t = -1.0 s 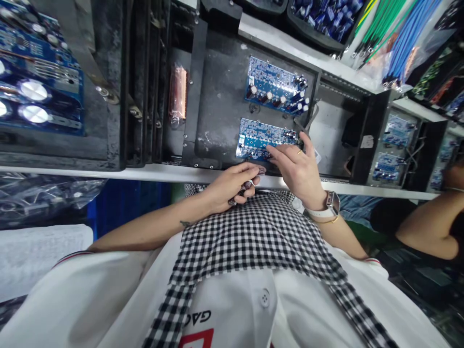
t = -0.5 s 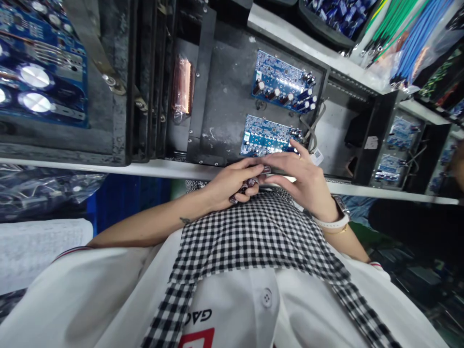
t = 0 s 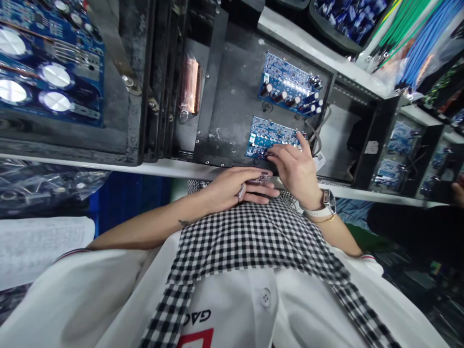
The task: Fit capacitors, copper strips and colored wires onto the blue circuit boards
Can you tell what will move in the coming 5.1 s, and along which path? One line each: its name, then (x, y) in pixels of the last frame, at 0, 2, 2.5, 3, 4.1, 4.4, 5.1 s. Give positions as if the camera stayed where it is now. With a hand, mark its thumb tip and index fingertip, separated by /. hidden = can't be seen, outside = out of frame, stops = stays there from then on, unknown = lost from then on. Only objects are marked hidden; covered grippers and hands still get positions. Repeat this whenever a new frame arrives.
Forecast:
bunch of copper strips: hidden hidden hidden hidden (281, 87) (243, 45) (262, 43)
single copper strip: hidden hidden hidden hidden (299, 85) (293, 63) (313, 66)
right hand: (272, 158)/(267, 153) (321, 149)/(318, 137) (266, 156)/(261, 153) (262, 154)/(258, 151) (305, 118)/(294, 126) (318, 68)/(301, 71) (327, 44)/(312, 59)

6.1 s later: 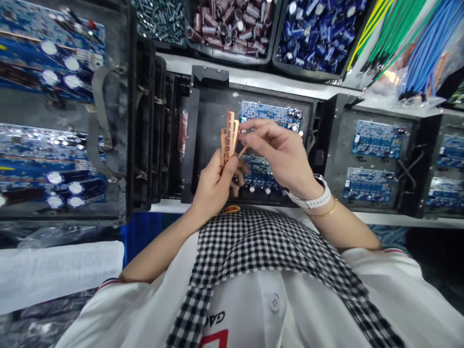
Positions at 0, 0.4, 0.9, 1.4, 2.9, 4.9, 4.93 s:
bunch of copper strips: (230, 140) (228, 149) (224, 151) (252, 163) hidden hidden hidden
single copper strip: (243, 150) (252, 168) (252, 171) hidden hidden hidden hidden
left hand: (235, 156)/(237, 155) (229, 164)/(226, 166) (236, 172)/(230, 169) (261, 187)/(255, 195) outside outside outside
right hand: (255, 136)/(249, 142) (254, 172)/(245, 170) (257, 172)/(251, 172) (283, 186)/(270, 180) (393, 74)/(388, 74) outside outside

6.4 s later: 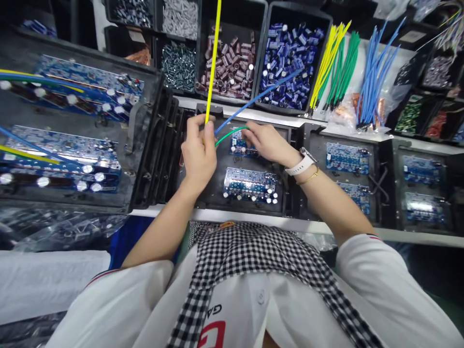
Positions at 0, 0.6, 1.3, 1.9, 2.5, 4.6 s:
yellow wire: (214, 60) (227, 99) (234, 138) (232, 141) (229, 139) hidden
green wire: (231, 132) (229, 139) (230, 148) (227, 151) (225, 147) hidden
blue wire: (257, 98) (247, 122) (253, 130) (248, 137) (239, 137) hidden
left hand: (212, 126)/(213, 121) (217, 139)/(216, 136) (224, 157)/(221, 150) (217, 160)/(215, 162) (213, 162)/(214, 157) unknown
right hand: (243, 132)/(244, 139) (239, 137)/(239, 143) (252, 131)/(254, 138) (257, 140)/(264, 141) (262, 138)/(268, 148) (390, 67)/(386, 69)

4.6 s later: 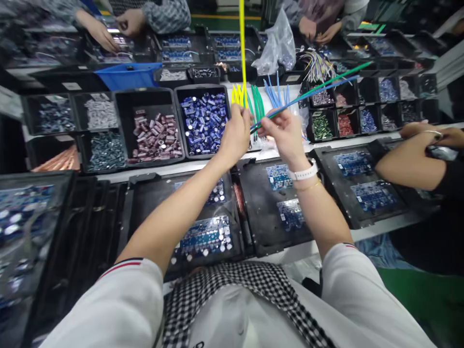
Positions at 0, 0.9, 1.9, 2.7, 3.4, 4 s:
yellow wire: hidden (147, 230) (179, 188) (194, 201) (180, 215) (178, 223)
green wire: (319, 88) (175, 231) (166, 233) (170, 232) (175, 228) (176, 224)
blue wire: (301, 100) (184, 232) (181, 235) (195, 231) (191, 240) (186, 235)
right hand: (260, 118)/(263, 117) (166, 265)/(164, 240) (178, 246)/(193, 253) (173, 257)/(183, 256) (193, 239)/(207, 241) (191, 243)/(205, 245)

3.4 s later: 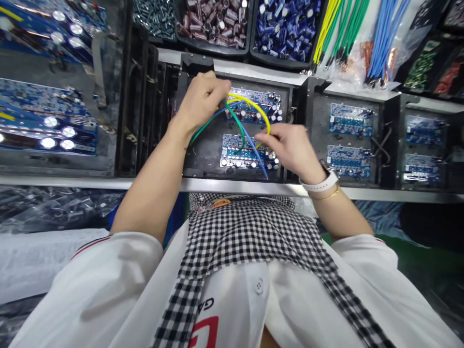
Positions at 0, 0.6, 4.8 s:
black tray with two blue circuit boards: (236, 128) (236, 128) outside
yellow wire: (252, 104) (238, 119) outside
blue wire: (250, 140) (242, 137) outside
left hand: (230, 81)/(218, 107) (213, 92)/(213, 108) unknown
right hand: (259, 136)/(266, 146) (249, 144)/(255, 153) outside

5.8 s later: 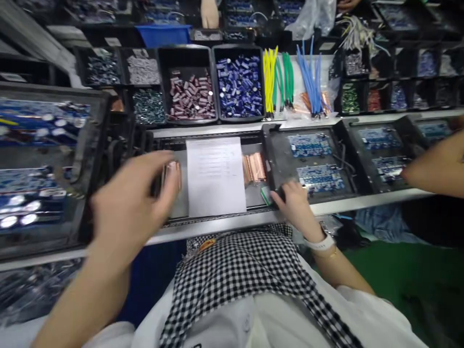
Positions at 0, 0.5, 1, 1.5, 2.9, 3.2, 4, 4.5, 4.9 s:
black tray with two blue circuit boards: (310, 164) (236, 169) stops
single blue capacitor: hidden (261, 112) (259, 110) (259, 145) hidden hidden hidden hidden hidden
left hand: (172, 175)/(183, 154) (246, 105)/(243, 88) (254, 90)/(252, 81) (234, 65)/(234, 63) (217, 174)/(220, 172) stops
right hand: (274, 193)/(279, 195) (261, 116)/(257, 114) (257, 117)/(255, 109) (262, 146)/(258, 147) (246, 158)/(245, 159) (245, 155)/(244, 158) (239, 159)/(237, 160) (233, 155)/(231, 159) (233, 158)/(232, 160)

